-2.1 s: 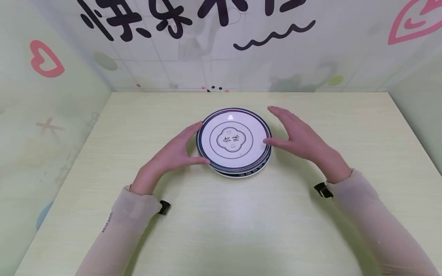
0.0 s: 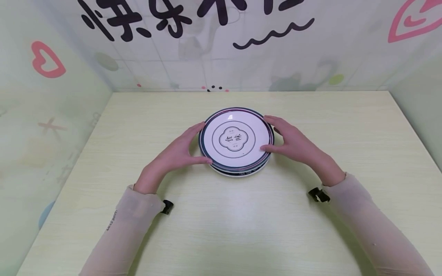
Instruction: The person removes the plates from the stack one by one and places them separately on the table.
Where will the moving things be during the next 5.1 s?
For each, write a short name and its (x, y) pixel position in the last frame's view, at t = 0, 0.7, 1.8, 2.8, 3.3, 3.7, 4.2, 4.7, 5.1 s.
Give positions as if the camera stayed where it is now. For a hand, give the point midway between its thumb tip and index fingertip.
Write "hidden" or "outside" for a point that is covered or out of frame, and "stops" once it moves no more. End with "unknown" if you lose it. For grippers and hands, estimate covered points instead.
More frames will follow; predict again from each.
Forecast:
small white plate with teal rim and black flower emblem: (236, 139) (237, 139) (238, 139) (240, 139) (241, 138) (241, 138) (244, 138) stops
right hand: (256, 134) (257, 132) (258, 130) (261, 127) (263, 126) (263, 125) (265, 125) stops

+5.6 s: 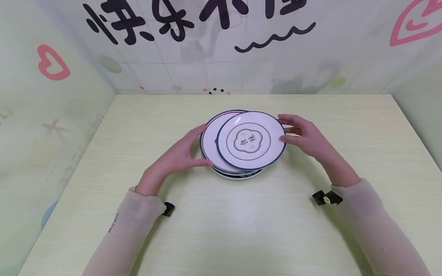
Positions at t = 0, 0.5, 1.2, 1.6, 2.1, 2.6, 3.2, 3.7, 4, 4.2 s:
small white plate with teal rim and black flower emblem: (251, 140) (251, 140) (252, 141) (253, 141) (253, 141) (253, 141) (254, 140) (257, 138) (259, 136) (261, 134)
right hand: (273, 127) (273, 127) (274, 128) (274, 129) (274, 129) (275, 130) (276, 129) (278, 127) (280, 125) (283, 124)

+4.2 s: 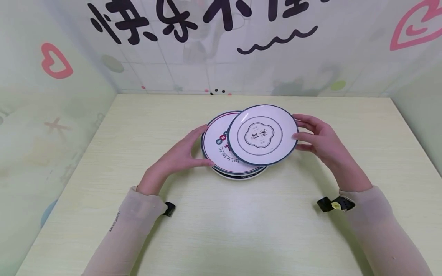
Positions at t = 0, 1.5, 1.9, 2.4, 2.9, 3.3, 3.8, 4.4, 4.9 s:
small white plate with teal rim and black flower emblem: (262, 135) (276, 124) (281, 122) (284, 120) (288, 118) (291, 117) (296, 115) (300, 114) (303, 114)
right hand: (284, 125) (301, 119) (305, 117) (309, 116) (313, 116) (316, 115) (320, 114) (325, 114) (327, 114)

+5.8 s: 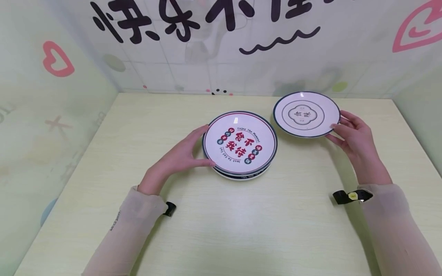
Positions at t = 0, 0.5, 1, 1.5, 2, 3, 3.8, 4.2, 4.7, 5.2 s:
right hand: (328, 117) (327, 118) (328, 119) (327, 120) (327, 124) (331, 121) (325, 121) (321, 120) (314, 121) (305, 124)

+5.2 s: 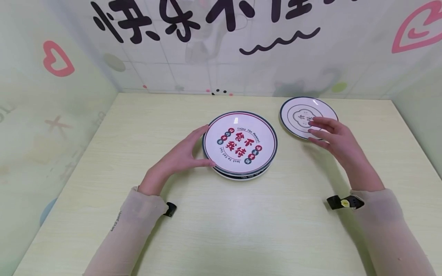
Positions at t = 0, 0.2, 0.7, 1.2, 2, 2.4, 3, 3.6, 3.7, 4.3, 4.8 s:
right hand: (305, 124) (302, 125) (297, 127) (294, 127) (288, 129) (284, 130) (277, 133) (273, 134) (272, 135) (267, 136) (266, 137)

